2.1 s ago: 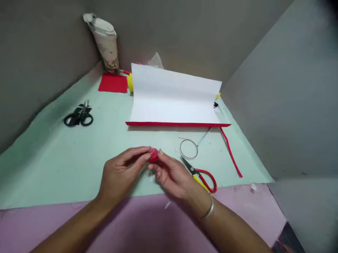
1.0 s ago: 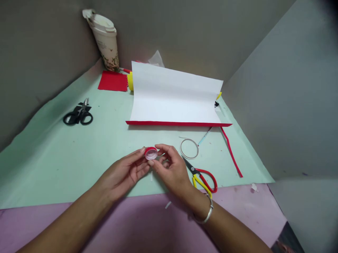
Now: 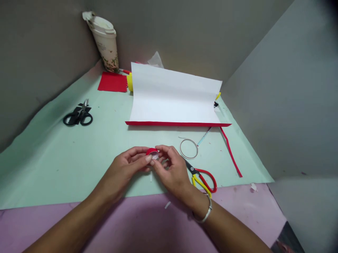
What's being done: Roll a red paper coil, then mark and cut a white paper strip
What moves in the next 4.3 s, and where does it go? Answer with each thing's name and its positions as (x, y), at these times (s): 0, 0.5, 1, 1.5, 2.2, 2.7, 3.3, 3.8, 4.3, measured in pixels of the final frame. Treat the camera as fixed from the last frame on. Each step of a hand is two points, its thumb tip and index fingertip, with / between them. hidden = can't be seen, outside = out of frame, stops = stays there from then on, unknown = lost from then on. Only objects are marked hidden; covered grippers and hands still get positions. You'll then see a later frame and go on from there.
red paper coil: (153, 153) (149, 157) (150, 158) (150, 160) (153, 153) stops
left hand: (154, 156)/(152, 151) (146, 161)/(150, 149) (147, 162)/(147, 150) (148, 157)/(150, 152) (146, 148)/(147, 155) (153, 156)/(149, 162) (152, 157)/(149, 163) (153, 157)/(150, 164) (154, 159)/(150, 162)

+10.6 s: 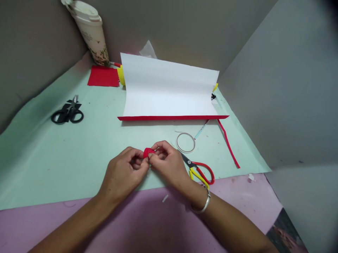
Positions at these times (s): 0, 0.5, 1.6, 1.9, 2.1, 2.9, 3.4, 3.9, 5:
left hand: (147, 161)/(145, 162) (145, 151)/(147, 155) (143, 148)/(144, 155) (145, 148)/(146, 154) (146, 148)/(147, 154) (145, 147)/(145, 156) (145, 146)/(145, 152) (144, 149)/(146, 153) (150, 151)/(148, 156)
right hand: (149, 158)/(151, 152) (152, 157)/(149, 152) (149, 157)/(147, 152) (150, 157)/(148, 152) (150, 157)/(149, 151) (149, 156)/(148, 150) (144, 158)/(147, 145) (145, 157)/(144, 148) (149, 156)/(152, 149)

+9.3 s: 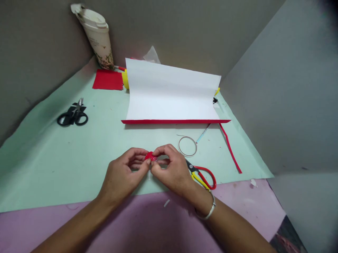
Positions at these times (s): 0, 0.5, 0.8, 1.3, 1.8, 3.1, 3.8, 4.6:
left hand: (152, 160)/(149, 157) (152, 161)/(147, 157) (151, 160)/(147, 156) (153, 157)/(146, 152) (152, 155)/(147, 154) (150, 153)/(145, 152) (149, 150)/(149, 156) (151, 155)/(149, 160)
right hand: (153, 164)/(152, 158) (153, 164)/(152, 157) (153, 164)/(153, 157) (155, 162)/(153, 153) (153, 159)/(151, 153) (147, 162)/(147, 151) (153, 155)/(149, 145) (152, 156)/(149, 149)

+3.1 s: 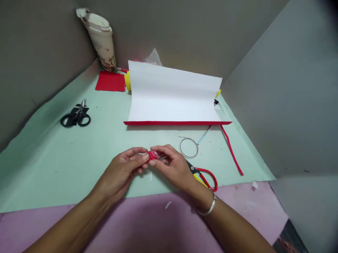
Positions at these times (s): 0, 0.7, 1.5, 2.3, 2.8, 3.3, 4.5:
left hand: (153, 155)/(147, 153) (151, 152)/(151, 157) (153, 156)/(151, 161) (155, 159)/(152, 162) (154, 159)/(152, 164) (154, 160)/(151, 165) (152, 156)/(151, 166)
right hand: (149, 163)/(149, 152) (155, 156)/(151, 146) (154, 158)/(151, 150) (153, 157)/(152, 152) (154, 159)/(153, 153) (154, 159)/(153, 154) (154, 162)/(150, 154)

